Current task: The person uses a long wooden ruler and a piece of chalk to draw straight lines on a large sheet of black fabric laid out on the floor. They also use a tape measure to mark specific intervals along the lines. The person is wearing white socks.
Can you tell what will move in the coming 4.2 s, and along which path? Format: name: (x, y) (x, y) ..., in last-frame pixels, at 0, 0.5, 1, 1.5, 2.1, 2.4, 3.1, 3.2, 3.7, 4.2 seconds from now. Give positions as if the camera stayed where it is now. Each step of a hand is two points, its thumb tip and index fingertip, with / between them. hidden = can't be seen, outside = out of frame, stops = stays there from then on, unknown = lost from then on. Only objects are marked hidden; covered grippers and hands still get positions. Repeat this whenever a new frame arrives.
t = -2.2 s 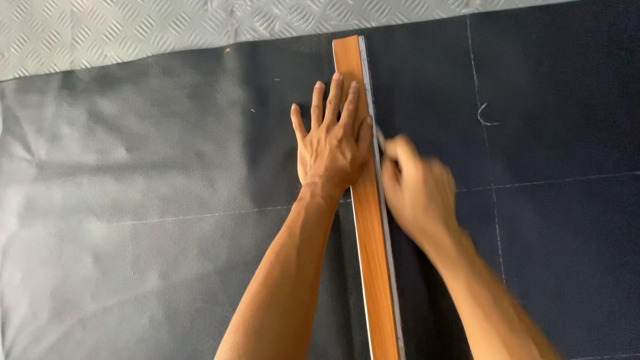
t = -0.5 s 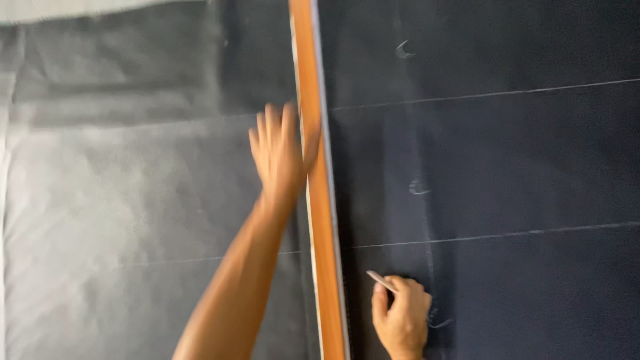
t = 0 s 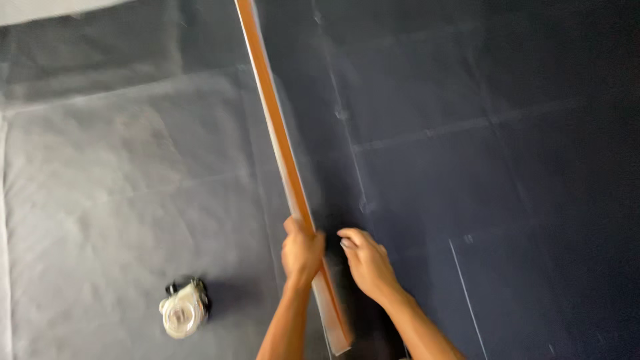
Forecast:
long wooden ruler: (287, 165) (427, 191) (420, 214) (426, 233) (424, 225) (423, 224) (420, 220) (421, 221) (422, 219) (434, 218)
white chalk stick: (348, 244) (468, 350) outside outside outside outside outside outside outside (471, 248)
left hand: (318, 233)/(296, 223) (444, 240)/(423, 206) (428, 222)/(414, 182) (434, 225)/(414, 191) (437, 228)/(417, 193) (442, 228)/(422, 192) (439, 228)/(421, 194) (441, 228)/(422, 193) (437, 226)/(419, 192) (442, 225)/(423, 192)
right hand: (346, 246)/(343, 236) (471, 340)/(474, 320) outside/(491, 356) outside outside outside outside outside outside (480, 255)/(478, 239)

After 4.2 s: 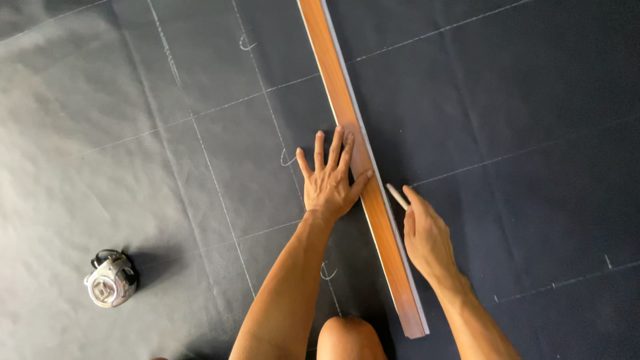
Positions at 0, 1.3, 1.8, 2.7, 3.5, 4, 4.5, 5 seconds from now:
long wooden ruler: (363, 165) (351, 145) (341, 113) (323, 59) (321, 47) (325, 57) stops
white chalk stick: (399, 197) (426, 165) (419, 162) (374, 198) (373, 200) (374, 202) (374, 200) (372, 208)
left hand: (372, 173)/(350, 136) (372, 178)/(349, 139) (353, 121)/(325, 75) (329, 31)/outside (331, 35)/outside stops
right hand: (407, 204)/(408, 186) (421, 184)/(427, 168) (417, 178)/(425, 166) (370, 198)/(373, 176) (368, 199)/(373, 173) (367, 201)/(373, 175) (366, 201)/(373, 175) (360, 210)/(369, 178)

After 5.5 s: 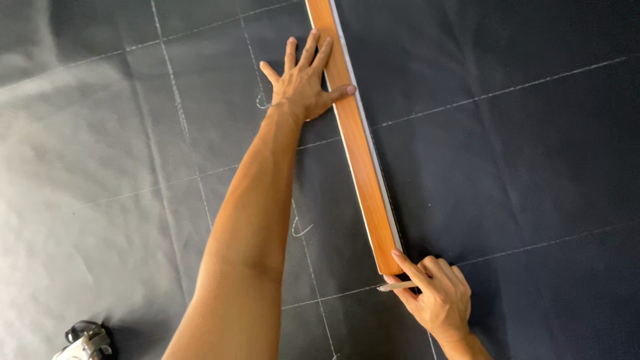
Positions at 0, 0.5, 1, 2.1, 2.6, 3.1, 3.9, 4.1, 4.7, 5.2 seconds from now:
long wooden ruler: (349, 112) (349, 110) (349, 113) (350, 112) (351, 119) (353, 114) (339, 84) (340, 77) (342, 72) (324, 31)
white chalk stick: (398, 286) (398, 286) (397, 287) (399, 289) (405, 165) (371, 112) (334, 11) outside outside (337, 4)
left hand: (357, 92)/(328, 40) (357, 93)/(332, 39) (357, 91)/(335, 37) (354, 92)/(339, 46) (357, 88)/(340, 47) (355, 82)/(337, 40) (349, 81)/(335, 45) (350, 82)/(337, 47) (350, 86)/(338, 49) (340, 64)/(330, 42)
right hand: (385, 280)/(396, 250) (386, 279)/(397, 249) (383, 280)/(397, 249) (386, 279)/(400, 249) (414, 186)/(417, 181) (373, 127)/(375, 119) (338, 24)/(341, 15) outside outside (342, 19)/(342, 10)

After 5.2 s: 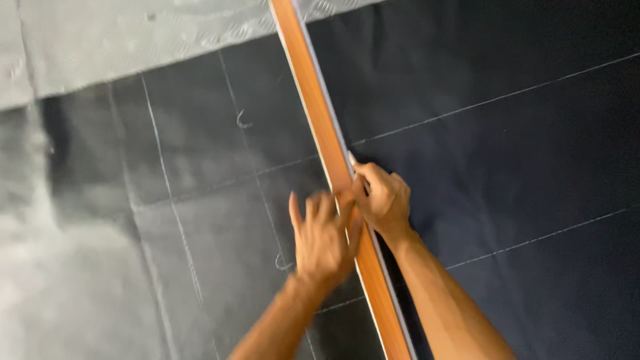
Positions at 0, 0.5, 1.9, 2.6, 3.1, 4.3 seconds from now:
long wooden ruler: (341, 185) (339, 168) (340, 187) (95, 288) (266, 269) (476, 352)
white chalk stick: (353, 161) (354, 163) (339, 129) outside outside outside
left hand: (360, 221)/(347, 194) (331, 127)/(319, 96) (337, 168)/(328, 130) (51, 218)/(11, 173) outside outside
right hand: (358, 173)/(358, 167) (358, 176)/(358, 168) (349, 142)/(353, 144) outside outside outside

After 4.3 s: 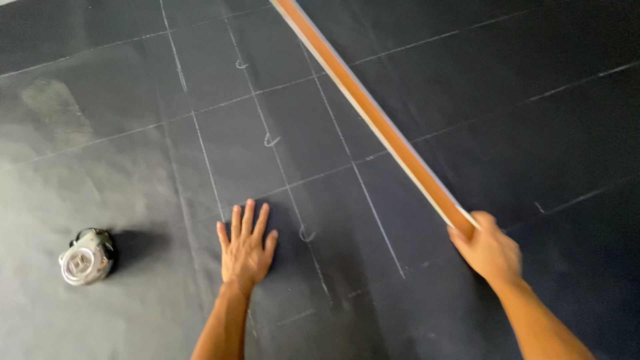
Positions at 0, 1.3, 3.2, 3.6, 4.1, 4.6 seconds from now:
long wooden ruler: (365, 105) (575, 139) (521, 128) (505, 113) (530, 115) (530, 115)
white chalk stick: (468, 217) (573, 212) (560, 166) (539, 140) (476, 170) (450, 226)
silver tape measure with yellow blade: (87, 258) (87, 258) hidden (211, 286) (473, 246) (438, 273)
left hand: (274, 234)/(263, 205) (137, 263)/(71, 256) (157, 282)/(117, 283) (233, 274)/(203, 277) (520, 254)/(450, 242) (462, 254)/(438, 257)
right hand: (453, 231)/(476, 217) (550, 215)/(563, 219) (556, 169)/(565, 178) (544, 143)/(554, 144) (483, 179)/(463, 181) (445, 245)/(443, 249)

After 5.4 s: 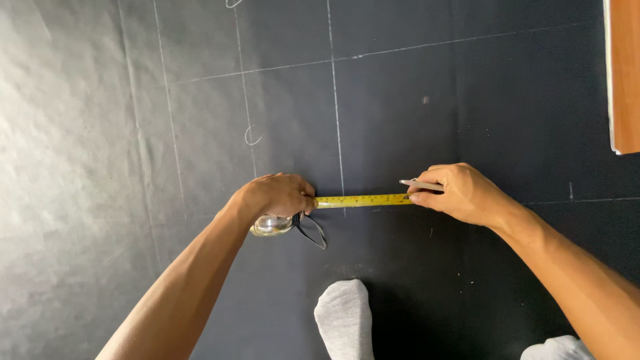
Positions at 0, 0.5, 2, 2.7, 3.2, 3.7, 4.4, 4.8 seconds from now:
white chalk stick: (421, 185) (423, 183) (442, 214) (433, 209) (420, 220) (417, 224) (414, 219) (413, 213)
left hand: (312, 206)/(309, 209) (312, 209)/(307, 218) (317, 206)/(304, 220) (316, 207)/(302, 221) (316, 207)/(303, 220) (316, 206)/(302, 221) (315, 208)/(301, 222) (308, 201)/(301, 215)
right hand: (413, 196)/(411, 188) (414, 196)/(411, 191) (441, 221)/(437, 206) (434, 224)/(435, 210) (422, 235)/(420, 220) (417, 235)/(414, 222) (418, 229)/(414, 218) (419, 224)/(416, 215)

